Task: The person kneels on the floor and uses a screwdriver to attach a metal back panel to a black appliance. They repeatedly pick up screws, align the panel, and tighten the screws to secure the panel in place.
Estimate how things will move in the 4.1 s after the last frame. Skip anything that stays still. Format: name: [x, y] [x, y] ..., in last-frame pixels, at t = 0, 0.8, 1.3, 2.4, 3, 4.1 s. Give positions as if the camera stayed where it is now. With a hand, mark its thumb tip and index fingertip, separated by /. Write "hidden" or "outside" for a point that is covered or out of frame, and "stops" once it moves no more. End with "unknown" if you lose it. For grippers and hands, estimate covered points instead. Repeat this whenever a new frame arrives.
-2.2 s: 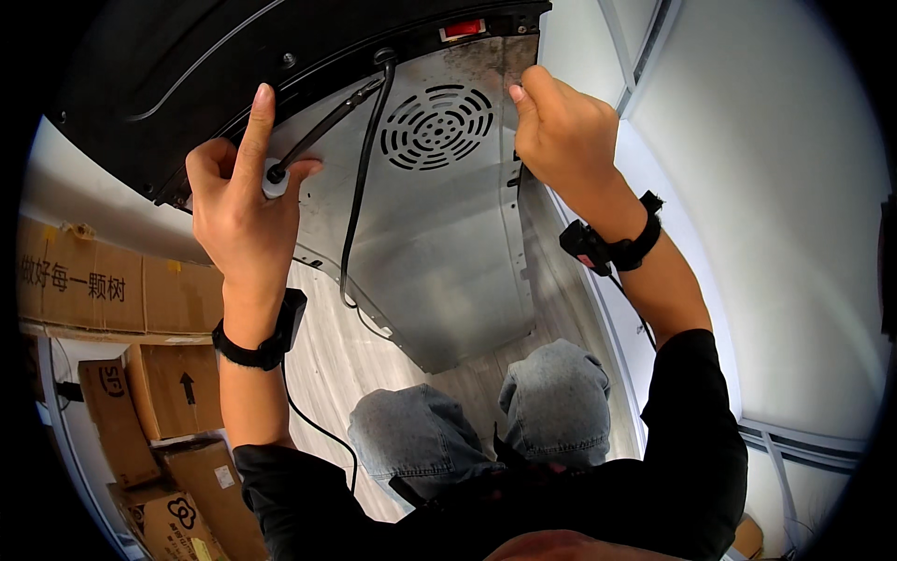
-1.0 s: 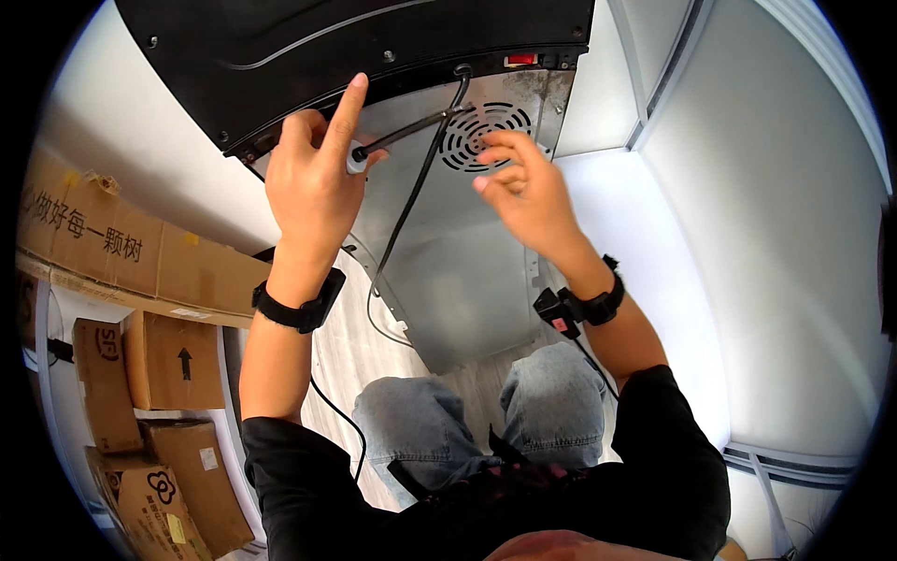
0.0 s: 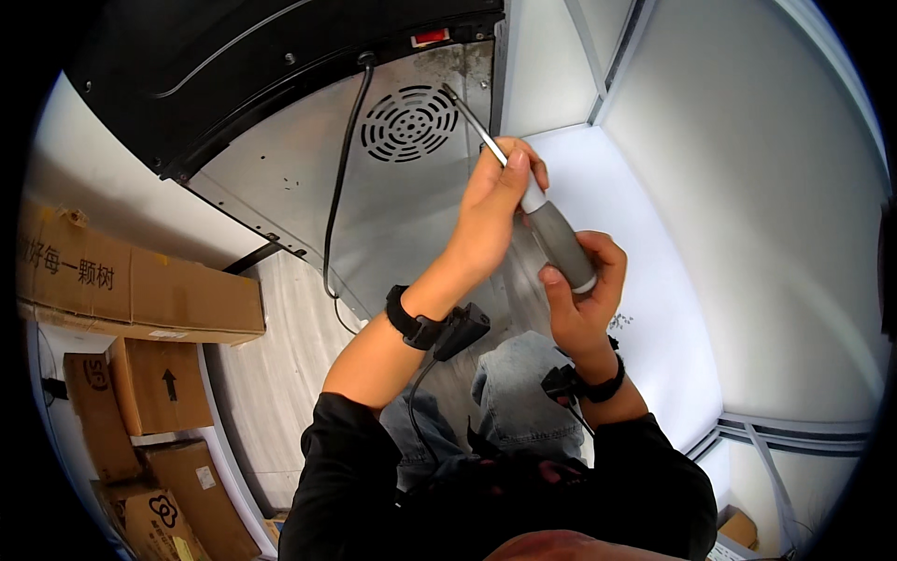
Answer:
gray-handled screwdriver: [530, 196] [547, 186] [553, 186] [543, 176] [541, 177] [544, 162]
small silver screw: [484, 84] [484, 84] [474, 83] [465, 81] [453, 76] [464, 81]
left hand: [521, 151]/[535, 163] [537, 151]/[555, 177] [550, 160]/[567, 164] [521, 150]/[559, 138] [533, 156]/[557, 138] [537, 154]/[558, 139]
right hand: [540, 272]/[580, 234] [555, 271]/[602, 243] [574, 271]/[603, 250] [562, 262]/[607, 252] [562, 244]/[619, 237] [572, 241]/[617, 236]

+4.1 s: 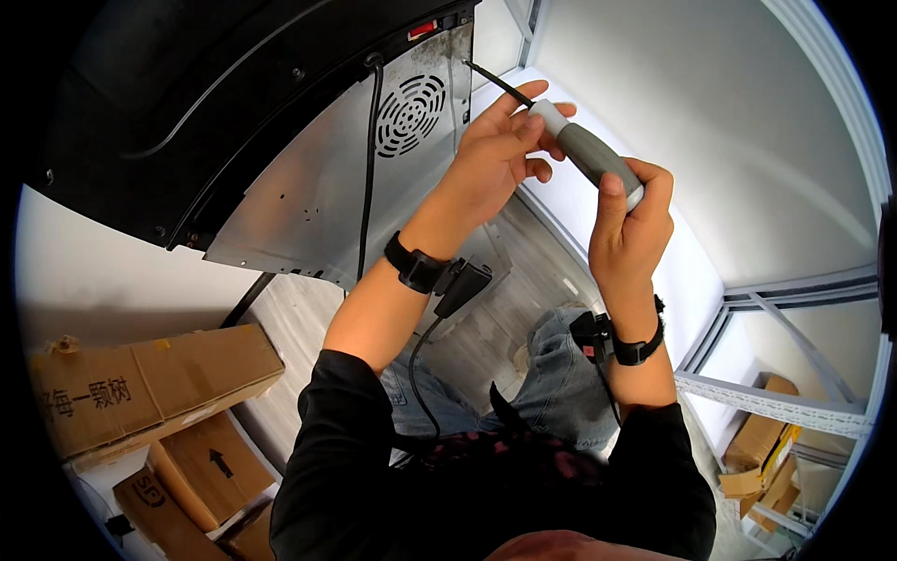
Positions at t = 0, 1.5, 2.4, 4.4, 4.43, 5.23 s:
gray-handled screwdriver: [549, 118] [534, 118] [583, 161] [499, 181] [492, 186] [342, 238]
metal back panel: [371, 196] [371, 196] [371, 196] [371, 196] [371, 196] [373, 245]
left hand: [541, 113]/[549, 95] [529, 103]/[545, 96] [610, 166]/[584, 157] [426, 195]/[448, 175] [416, 200]/[439, 181] [285, 297]/[294, 297]
right hand: [596, 177]/[624, 164] [585, 165]/[609, 203] [601, 208]/[594, 171] [448, 202]/[454, 194] [438, 207]/[446, 199] [349, 230]/[305, 165]

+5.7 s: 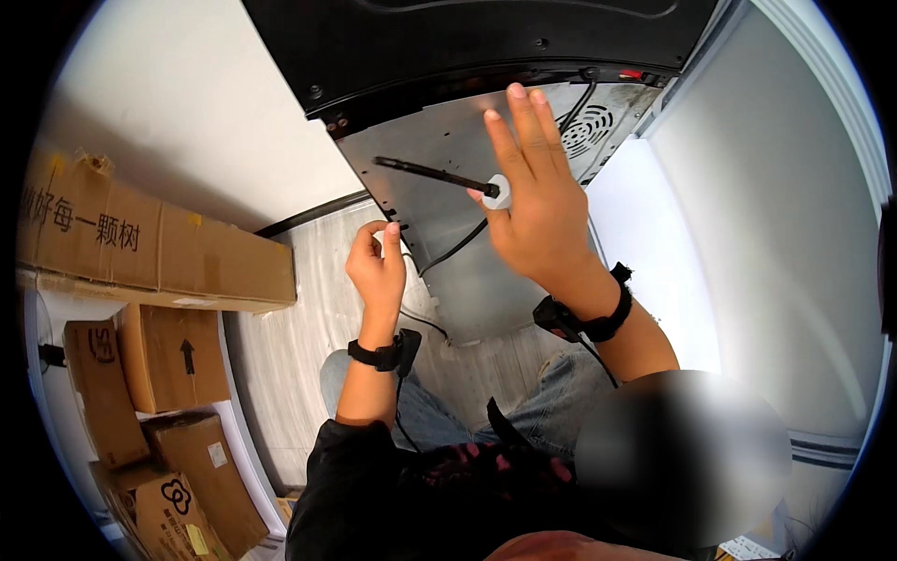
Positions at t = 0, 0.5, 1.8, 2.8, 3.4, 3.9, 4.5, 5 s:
gray-handled screwdriver: [492, 191] [512, 191] [513, 194] [502, 181] [502, 177] [506, 176] [501, 177] [498, 177]
metal back panel: [474, 222] [491, 221] [484, 232] [493, 224] [495, 227] [496, 221] [483, 229] [477, 216]
left hand: [397, 226]/[390, 233] [405, 233]/[398, 236] [431, 261]/[421, 287] [430, 250]/[424, 275] [432, 255]/[425, 279] [429, 248]/[421, 273] [382, 271]/[392, 254] [409, 235]/[413, 217]
right hand: [499, 186]/[498, 115] [500, 184]/[504, 110] [528, 188]/[515, 117] [499, 182]/[502, 106] [499, 175]/[504, 103] [500, 175]/[506, 102] [489, 170]/[500, 101] [478, 171]/[493, 100]

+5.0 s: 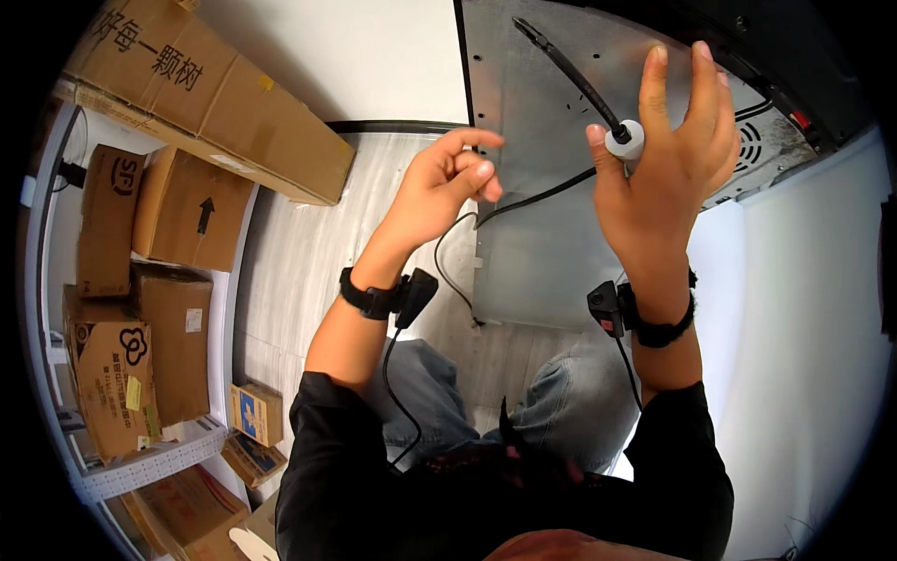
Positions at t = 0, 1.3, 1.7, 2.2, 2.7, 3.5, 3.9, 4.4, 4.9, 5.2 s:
gray-handled screwdriver: [622, 136] [543, 236] [554, 238] [557, 235] [469, 238] [544, 199] [665, 150] [642, 97] [648, 87] [643, 81]
metal back panel: [575, 175] [593, 170] [593, 170] [593, 170] [593, 170] [593, 170] [593, 170] [581, 173] [582, 175] [575, 175]
small silver screw: hidden [459, 149] [464, 154] [473, 166] [386, 175] [508, 41] hidden hidden hidden hidden
left hand: [491, 163]/[503, 147] [429, 130]/[458, 144] [442, 132]/[463, 144] [466, 142]/[470, 152] [360, 159]/[387, 164] [493, 37]/[539, 55] [491, 149]/[501, 166] [504, 201]/[495, 218] stops
right hand: [601, 122]/[650, 51] [551, 270]/[550, 231] [564, 269]/[562, 229] [567, 265]/[569, 222] [485, 262]/[470, 219] [516, 237]/[530, 226] [619, 170]/[643, 139] [606, 123]/[641, 115] [608, 116]/[637, 107] [601, 111]/[630, 104]

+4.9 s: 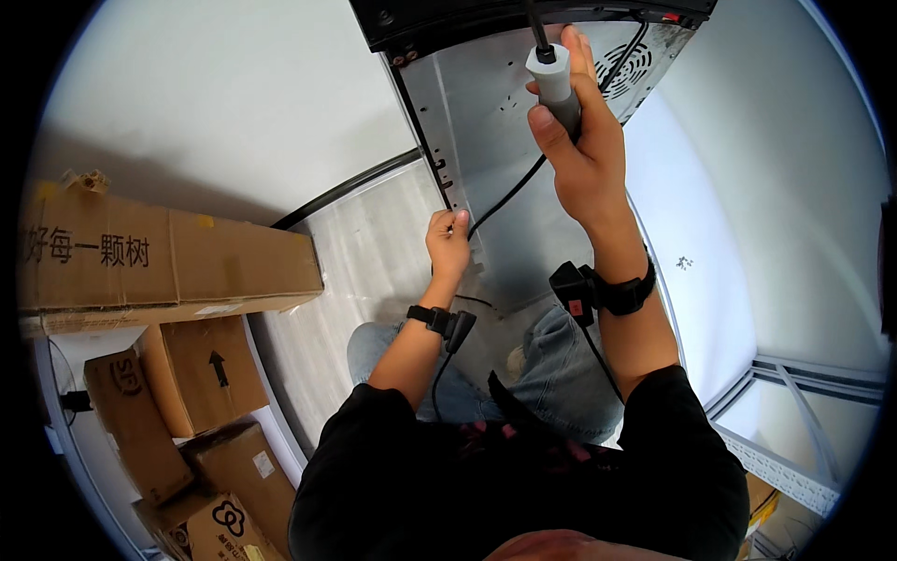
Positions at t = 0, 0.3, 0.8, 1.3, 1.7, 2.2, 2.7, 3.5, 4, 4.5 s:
gray-handled screwdriver: [548, 62] [540, 60] [525, 64] [522, 61] [529, 64] [531, 65] [546, 64] [536, 57] [550, 202] [514, 214]
small silver screw: hidden hidden hidden hidden hidden hidden hidden hidden [466, 70] [424, 97]
left hand: [465, 213]/[461, 226] [469, 217]/[464, 228] [480, 227]/[472, 238] [467, 220]/[465, 228] [467, 217]/[463, 225] [464, 213]/[458, 223] [466, 210]/[459, 216] [441, 115]/[373, 53] [439, 115]/[422, 65] [433, 114]/[424, 69]
right hand: [526, 113]/[546, 85] [518, 112]/[539, 86] [512, 115]/[540, 86] [510, 116]/[538, 84] [513, 117]/[541, 85] [512, 116]/[542, 85] [521, 119]/[544, 87] [519, 109]/[539, 77] [556, 258]/[570, 221] [534, 268]/[546, 234]

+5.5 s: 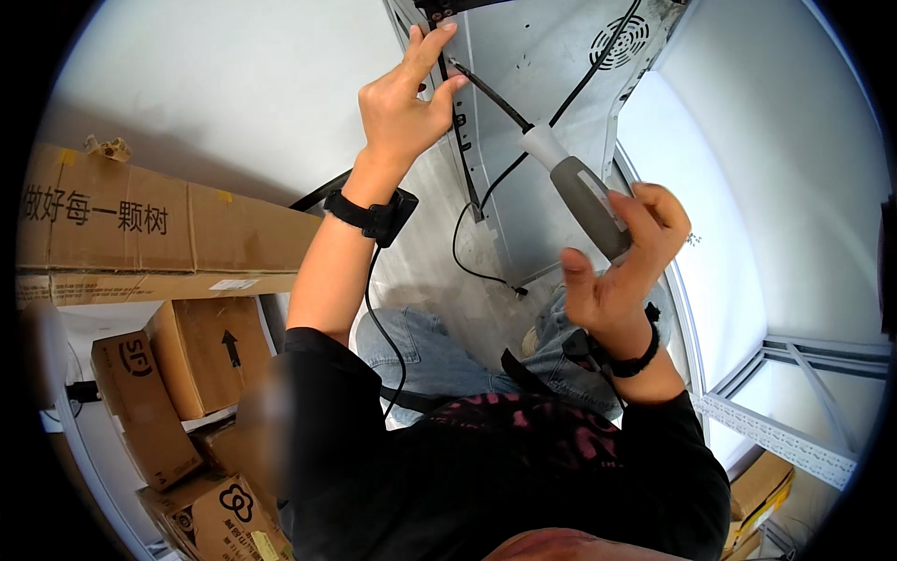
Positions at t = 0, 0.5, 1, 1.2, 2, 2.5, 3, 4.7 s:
gray-handled screwdriver: [540, 142] [526, 149] [530, 144] [531, 142] [529, 135] [522, 140] [522, 138] [513, 126]
small silver screw: [451, 60] [451, 60] [446, 63] [450, 60] [442, 61] [444, 61] [441, 61] [430, 65]
right hand: [575, 231]/[606, 195] [558, 243]/[597, 202] [555, 236]/[599, 189] [556, 242]/[602, 195] [560, 238]/[593, 189] [569, 229]/[568, 206] [562, 234]/[573, 201] [526, 207]/[586, 163]

